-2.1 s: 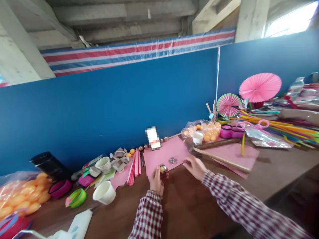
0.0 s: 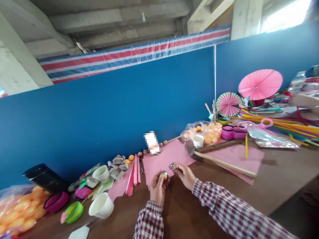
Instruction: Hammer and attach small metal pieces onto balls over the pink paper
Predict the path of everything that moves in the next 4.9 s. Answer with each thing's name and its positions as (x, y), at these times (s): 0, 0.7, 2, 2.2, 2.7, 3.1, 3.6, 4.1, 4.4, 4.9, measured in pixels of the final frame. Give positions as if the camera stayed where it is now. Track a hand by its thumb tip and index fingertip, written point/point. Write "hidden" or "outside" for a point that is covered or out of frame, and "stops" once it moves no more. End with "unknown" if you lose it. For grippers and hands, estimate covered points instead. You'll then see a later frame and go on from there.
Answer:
ball covered with silver tacks: (164, 175) (164, 174) (161, 170) stops
left hand: (162, 175)/(162, 171) (162, 175)/(162, 172) (158, 169)/(157, 166) (159, 170)/(159, 165) (160, 170)/(160, 166) stops
right hand: (175, 170)/(174, 173) (176, 174)/(172, 173) (168, 169)/(168, 169) (168, 169)/(167, 170) (167, 170)/(168, 171) stops

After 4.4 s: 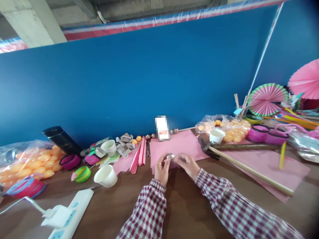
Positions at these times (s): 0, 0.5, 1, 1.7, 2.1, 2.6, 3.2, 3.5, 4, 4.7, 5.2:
right hand: (175, 159)/(175, 161) (175, 159)/(176, 161) (175, 159)/(176, 162) (175, 161)/(176, 163) (175, 160)/(176, 160) (176, 161)/(172, 156) (176, 161)/(173, 157) (175, 160)/(173, 156) (174, 160)/(172, 155) (173, 163)/(171, 156) (174, 162)/(172, 154)

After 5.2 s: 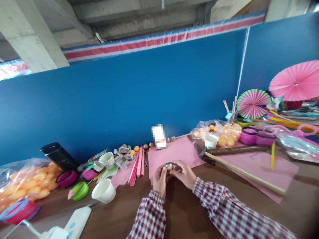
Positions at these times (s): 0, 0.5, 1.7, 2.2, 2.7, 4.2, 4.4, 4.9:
right hand: (171, 171)/(169, 162) (171, 173)/(169, 161) (173, 170)/(170, 159) (185, 161)/(185, 163) (186, 162)/(184, 163) (175, 165)/(174, 164) (175, 165)/(175, 166) (174, 167)/(175, 169)

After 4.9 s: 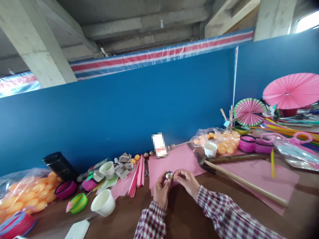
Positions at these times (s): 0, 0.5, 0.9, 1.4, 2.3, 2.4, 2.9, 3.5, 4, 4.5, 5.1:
right hand: (174, 176)/(175, 178) (174, 177)/(175, 179) (174, 177)/(173, 177) (175, 178)/(175, 180) (175, 178)/(172, 173) (175, 178)/(172, 173) (175, 179)/(172, 174) (174, 180)/(171, 173) (173, 182)/(171, 173) (173, 180)/(171, 170) (173, 183)/(169, 172)

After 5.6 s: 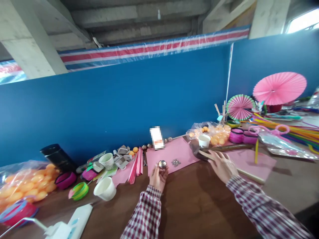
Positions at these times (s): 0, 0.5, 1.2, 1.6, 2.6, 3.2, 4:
small wooden-handled hammer: (227, 165) (215, 157) (189, 158) (187, 160) stops
ball covered with silver tacks: (162, 165) (156, 163) stops
left hand: (159, 163)/(162, 163) (158, 165)/(156, 162) stops
right hand: (211, 159)/(208, 151) (209, 155)/(206, 147) (185, 159)/(181, 151) (185, 162)/(178, 154) stops

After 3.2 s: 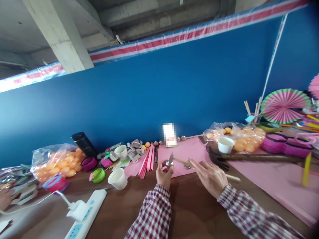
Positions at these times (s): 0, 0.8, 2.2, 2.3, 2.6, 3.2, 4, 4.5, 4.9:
left hand: (174, 166)/(168, 160) (172, 165)/(168, 160) (170, 164)/(169, 158) (171, 164)/(169, 158) (171, 164)/(168, 158) (168, 163)/(168, 160) stops

